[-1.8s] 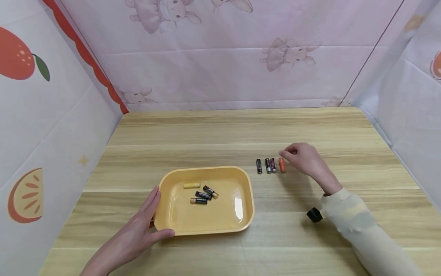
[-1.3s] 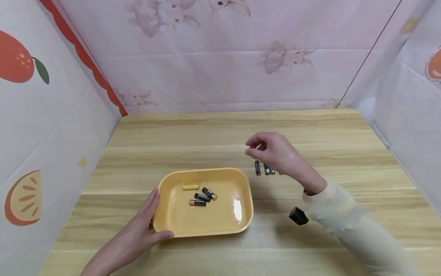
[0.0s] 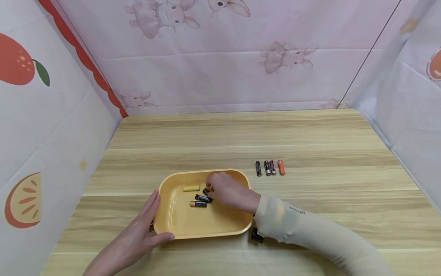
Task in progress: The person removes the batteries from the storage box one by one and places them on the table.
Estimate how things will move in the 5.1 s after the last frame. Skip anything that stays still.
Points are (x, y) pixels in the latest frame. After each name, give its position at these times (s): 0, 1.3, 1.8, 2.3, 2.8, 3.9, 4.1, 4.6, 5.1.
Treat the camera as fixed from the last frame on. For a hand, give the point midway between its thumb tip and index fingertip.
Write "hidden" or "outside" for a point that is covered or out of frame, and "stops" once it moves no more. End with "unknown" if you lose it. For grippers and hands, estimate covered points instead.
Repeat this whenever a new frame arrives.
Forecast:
black and gold battery: (207, 193) (231, 165) (265, 145) (297, 137) (302, 147) (291, 166) stops
right hand: (208, 194) (228, 169) (261, 148) (292, 138) (296, 147) (285, 166) (284, 166) (284, 165) (285, 160)

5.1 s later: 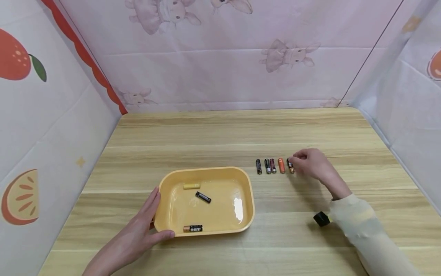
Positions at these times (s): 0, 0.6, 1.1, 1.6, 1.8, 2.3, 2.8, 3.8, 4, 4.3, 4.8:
black and copper battery: (193, 228) (193, 228) (193, 228) (193, 228) (193, 229) (191, 230) (191, 224) (253, 153) (270, 145) (289, 145) (310, 146)
right hand: (286, 159) (251, 147) (201, 196) (198, 221) (198, 228) (193, 232) (193, 226) (252, 160) (266, 152) (285, 151) (306, 147)

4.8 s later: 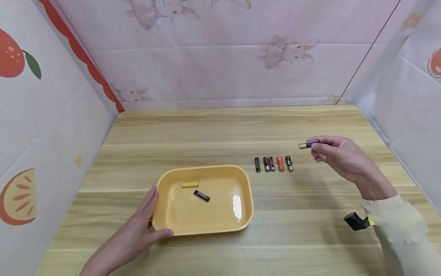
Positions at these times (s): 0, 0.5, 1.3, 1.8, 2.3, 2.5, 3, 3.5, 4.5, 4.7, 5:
black and copper battery: (309, 144) (319, 140) (305, 151) (301, 161) stops
right hand: (305, 145) (314, 142) (298, 149) (294, 161) (292, 163) (292, 163) (294, 160) (285, 140) (203, 172) (198, 181) (199, 191)

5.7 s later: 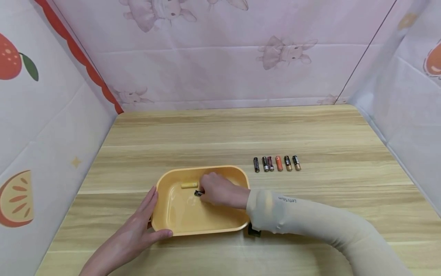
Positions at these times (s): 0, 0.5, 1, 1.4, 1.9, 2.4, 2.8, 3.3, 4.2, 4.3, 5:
black battery: (201, 194) (208, 172) (243, 145) (277, 132) (306, 130) (319, 134) (322, 137) (318, 149) (304, 163) stops
right hand: (204, 197) (207, 177) (240, 151) (273, 136) (301, 134) (315, 139) (319, 139) (311, 148) (298, 161) stops

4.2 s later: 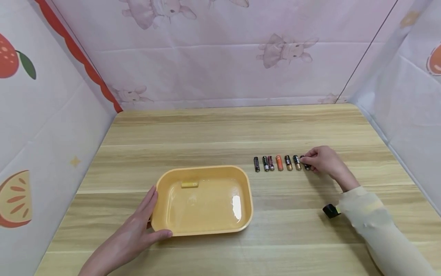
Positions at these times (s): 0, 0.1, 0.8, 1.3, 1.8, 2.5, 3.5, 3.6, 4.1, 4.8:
yellow battery: (189, 185) (189, 185) (189, 185) (189, 185) (189, 185) (189, 185) (186, 190) (186, 190) (185, 174) (251, 122)
right hand: (298, 161) (299, 161) (299, 161) (298, 147) (260, 134) (190, 168) (187, 193) (188, 194) (190, 181) (249, 130)

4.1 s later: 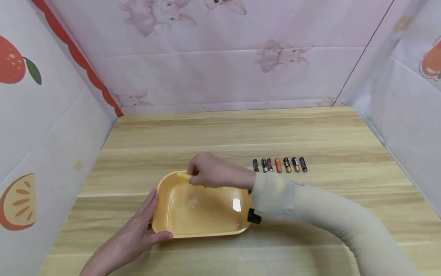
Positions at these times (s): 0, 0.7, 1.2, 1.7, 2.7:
yellow battery: (185, 176) (249, 125) (306, 117) (328, 134) (323, 153)
right hand: (190, 183) (247, 133) (302, 125) (324, 135) (316, 149)

